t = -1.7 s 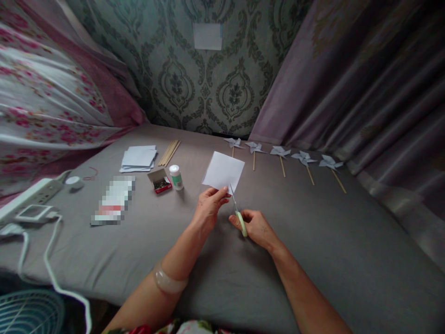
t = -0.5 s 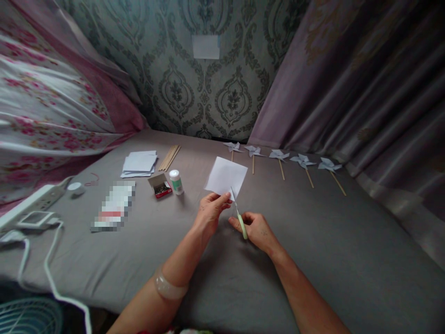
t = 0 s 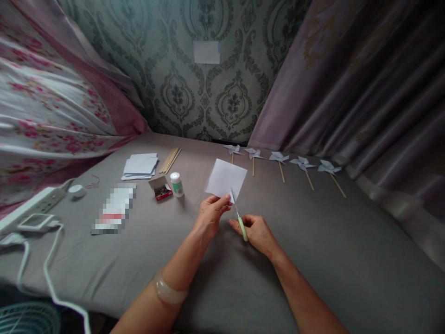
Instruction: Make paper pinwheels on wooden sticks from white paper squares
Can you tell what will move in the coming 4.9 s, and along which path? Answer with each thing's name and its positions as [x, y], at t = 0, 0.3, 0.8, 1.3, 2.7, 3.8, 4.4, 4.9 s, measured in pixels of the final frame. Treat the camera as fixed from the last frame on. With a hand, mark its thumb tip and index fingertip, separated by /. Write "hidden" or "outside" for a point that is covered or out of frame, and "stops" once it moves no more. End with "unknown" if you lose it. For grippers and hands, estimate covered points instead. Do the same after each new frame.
white paper square: [226, 179] [226, 180] [226, 181] [225, 181] [225, 181] [225, 183] [231, 185] [245, 208]
scissors with pale green handles: [238, 214] [238, 215] [238, 215] [238, 215] [238, 215] [238, 215] [271, 200] [269, 204]
left hand: [234, 196]/[229, 198] [233, 196]/[228, 200] [233, 197]/[228, 198] [234, 196]/[228, 197] [232, 196]/[227, 198] [233, 196]/[227, 198] [227, 198]/[225, 196] [234, 214]/[238, 211]
right hand: [230, 223]/[239, 231] [229, 222]/[239, 231] [230, 223]/[240, 232] [229, 223]/[239, 232] [229, 222]/[240, 232] [230, 221]/[241, 233] [257, 201]/[254, 209] [257, 206]/[266, 215]

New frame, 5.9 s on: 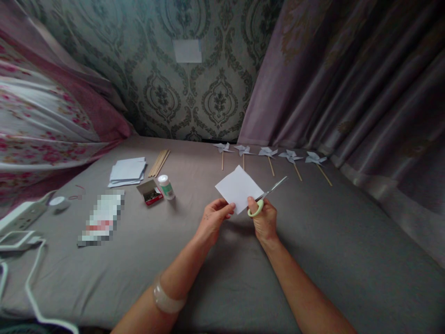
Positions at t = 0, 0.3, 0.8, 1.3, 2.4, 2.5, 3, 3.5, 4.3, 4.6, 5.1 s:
white paper square: [239, 189] [227, 183] [213, 176] [214, 177] [213, 178] [213, 178] [212, 178] [213, 177] [217, 179] stops
scissors with pale green handles: [264, 197] [260, 195] [230, 219] [229, 219] [228, 216] [228, 216] [228, 215] [228, 214] stops
left hand: [236, 205]/[234, 205] [228, 199]/[225, 201] [216, 192]/[212, 194] [219, 192]/[215, 196] [220, 194]/[216, 195] [219, 193]/[216, 194] [218, 193]/[215, 196] [218, 193]/[215, 196] [222, 195]/[219, 196] stops
right hand: [249, 198]/[249, 200] [247, 196]/[248, 207] [220, 223]/[228, 235] [219, 224]/[227, 235] [219, 225]/[228, 234] [219, 225]/[228, 234] [219, 224]/[230, 235] [219, 223]/[230, 234] stops

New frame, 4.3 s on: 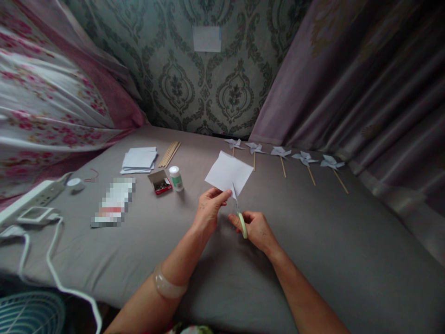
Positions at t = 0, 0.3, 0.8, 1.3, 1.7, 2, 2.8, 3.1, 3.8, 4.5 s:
white paper square: [229, 174] [228, 174] [231, 176] [229, 175] [229, 175] [229, 175] [229, 176] [217, 173] [247, 193] [248, 188]
scissors with pale green handles: [239, 211] [239, 211] [239, 211] [239, 210] [239, 210] [240, 210] [239, 210] [244, 216] [281, 192] [277, 194]
left hand: [232, 192]/[229, 192] [232, 192]/[229, 192] [233, 193]/[230, 192] [233, 193]/[227, 185] [233, 193]/[227, 184] [233, 193]/[226, 185] [233, 193]/[227, 185] [224, 188]/[218, 183] [236, 203]/[237, 200] [235, 190]/[234, 189]
right hand: [228, 218]/[238, 230] [229, 217]/[239, 230] [228, 217]/[239, 229] [229, 217]/[239, 230] [229, 216]/[240, 230] [228, 217]/[241, 230] [229, 215]/[238, 230] [236, 217]/[237, 227] [266, 194]/[269, 204] [259, 197]/[261, 206]

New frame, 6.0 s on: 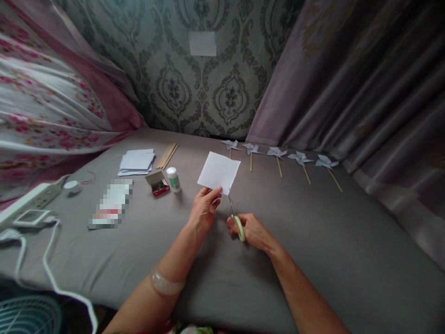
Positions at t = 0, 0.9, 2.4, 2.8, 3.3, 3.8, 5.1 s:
white paper square: [219, 173] [219, 174] [220, 175] [220, 175] [222, 170] [226, 158] [230, 162]
scissors with pale green handles: [234, 217] [234, 215] [235, 211] [235, 211] [236, 203] [238, 188] [240, 191]
left hand: [225, 188]/[217, 188] [224, 188]/[217, 193] [227, 190]/[220, 191] [227, 190]/[219, 194] [229, 183]/[220, 186] [234, 170]/[224, 173] [235, 175]/[229, 178]
right hand: [226, 220]/[231, 234] [225, 223]/[231, 232] [225, 219]/[236, 232] [225, 218]/[236, 231] [228, 208]/[237, 221] [230, 192]/[237, 203] [232, 194]/[238, 205]

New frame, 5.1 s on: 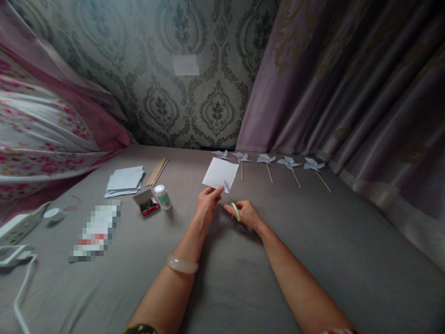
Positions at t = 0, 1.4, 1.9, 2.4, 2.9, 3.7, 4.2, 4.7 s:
white paper square: [220, 174] [220, 174] [220, 174] [220, 175] [220, 175] [220, 175] [210, 171] [230, 187]
scissors with pale green handles: [232, 202] [232, 202] [232, 202] [232, 202] [232, 202] [232, 202] [235, 205] [262, 188]
left hand: [226, 188]/[220, 191] [225, 189]/[221, 189] [225, 188]/[220, 188] [225, 188]/[220, 187] [225, 188]/[220, 187] [225, 188]/[220, 190] [214, 183]/[209, 186] [222, 193]/[222, 194]
right hand: [224, 207]/[232, 217] [226, 206]/[233, 217] [226, 206]/[233, 217] [226, 206]/[233, 218] [226, 206]/[233, 217] [226, 207]/[231, 217] [226, 209]/[232, 215] [251, 188]/[249, 193]

